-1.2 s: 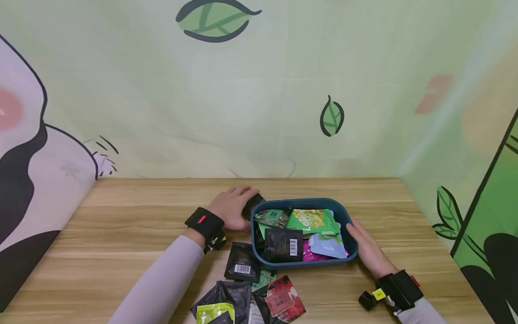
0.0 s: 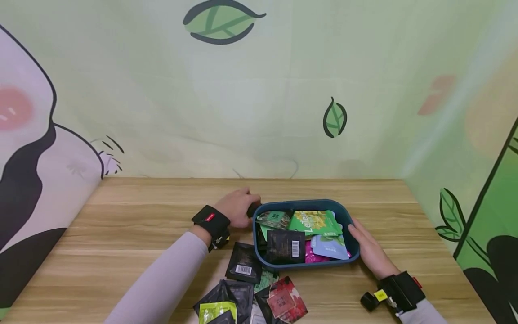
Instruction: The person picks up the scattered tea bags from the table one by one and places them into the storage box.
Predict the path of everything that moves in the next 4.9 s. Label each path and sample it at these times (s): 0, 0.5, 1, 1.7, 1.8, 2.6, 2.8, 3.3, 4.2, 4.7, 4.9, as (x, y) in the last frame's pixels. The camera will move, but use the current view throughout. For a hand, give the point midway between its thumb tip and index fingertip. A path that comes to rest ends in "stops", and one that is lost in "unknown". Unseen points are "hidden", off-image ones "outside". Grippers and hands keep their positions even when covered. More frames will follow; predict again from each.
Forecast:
black tea bag: (253, 208) (242, 205) (265, 199) (308, 222) (312, 221) (316, 222) stops
black tea bag: (223, 318) (223, 318) (223, 318) (223, 318) (223, 318) (223, 318) (223, 318) (224, 320) (216, 321) (228, 312) (233, 307)
left hand: (254, 208) (235, 201) (257, 197) (301, 214) (303, 214) (249, 229) (239, 250) (231, 305) (231, 319) (235, 314) (241, 297)

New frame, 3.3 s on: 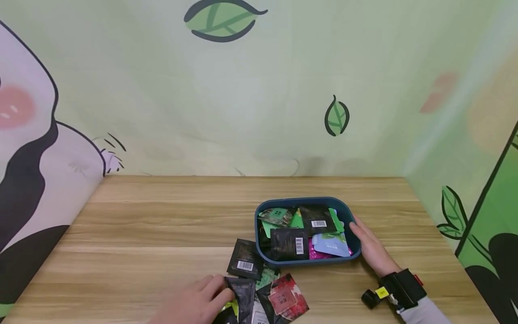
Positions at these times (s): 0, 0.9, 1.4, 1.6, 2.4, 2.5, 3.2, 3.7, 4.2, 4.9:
black tea bag: (226, 317) (218, 318) (229, 309) (234, 305) (282, 222) stops
left hand: (233, 302) (233, 316) (236, 310) (243, 294) (279, 219) (282, 216) (261, 229) (246, 244) (253, 252) (245, 253)

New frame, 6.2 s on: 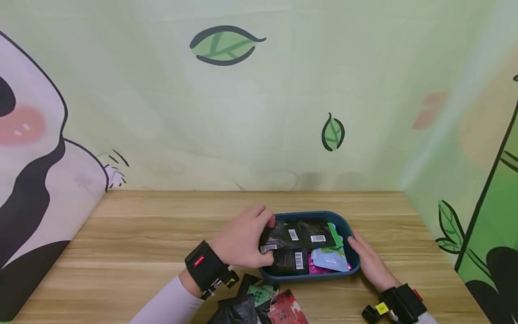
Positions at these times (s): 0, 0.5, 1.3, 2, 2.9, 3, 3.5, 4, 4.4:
black tea bag: (273, 238) (292, 233) (284, 230) stops
yellow tea bag: hidden hidden hidden hidden hidden hidden (261, 290) (288, 255) (285, 260)
left hand: (268, 233) (288, 229) (250, 261) (242, 316) (243, 321) (244, 318) (264, 281) (290, 247) (284, 252)

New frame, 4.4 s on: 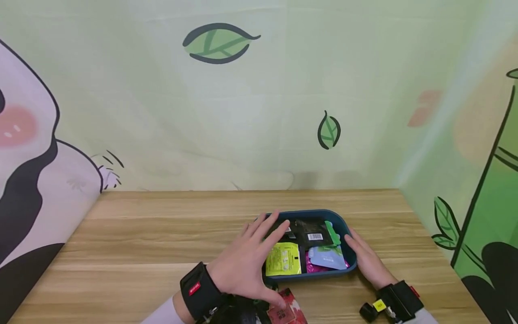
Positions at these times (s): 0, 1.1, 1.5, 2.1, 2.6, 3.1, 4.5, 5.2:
black tea bag: (236, 314) (245, 307) (245, 311) (248, 311) (264, 292) (285, 232) (277, 226) (277, 226)
left hand: (281, 251) (240, 310) (242, 313) (244, 313) (267, 279) (280, 226) (245, 277) (247, 305)

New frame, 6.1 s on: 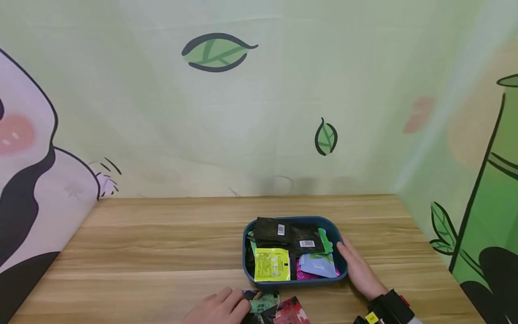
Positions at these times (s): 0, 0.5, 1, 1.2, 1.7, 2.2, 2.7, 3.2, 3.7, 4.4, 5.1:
black tea bag: (253, 319) (282, 308) (322, 259) (322, 244) (310, 236) stops
red tea bag: (291, 313) (291, 313) (291, 313) (291, 313) (291, 313) (291, 313) (295, 313) (297, 314) (294, 317) (316, 316) (324, 262)
left hand: (249, 309) (282, 296) (309, 250) (312, 238) (303, 244) (277, 293) (288, 317) (296, 322) outside (314, 306) (317, 258)

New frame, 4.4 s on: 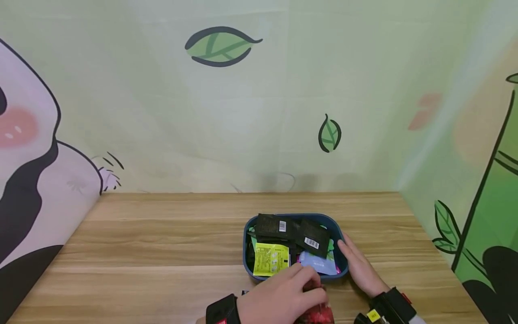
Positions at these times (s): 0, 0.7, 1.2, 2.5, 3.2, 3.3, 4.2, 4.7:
red tea bag: (317, 312) (326, 259) (321, 258) stops
green and black tea bag: (262, 300) (262, 300) (262, 300) (264, 308) (261, 313) stops
left hand: (316, 303) (319, 255) (324, 262) (266, 320) outside outside outside outside

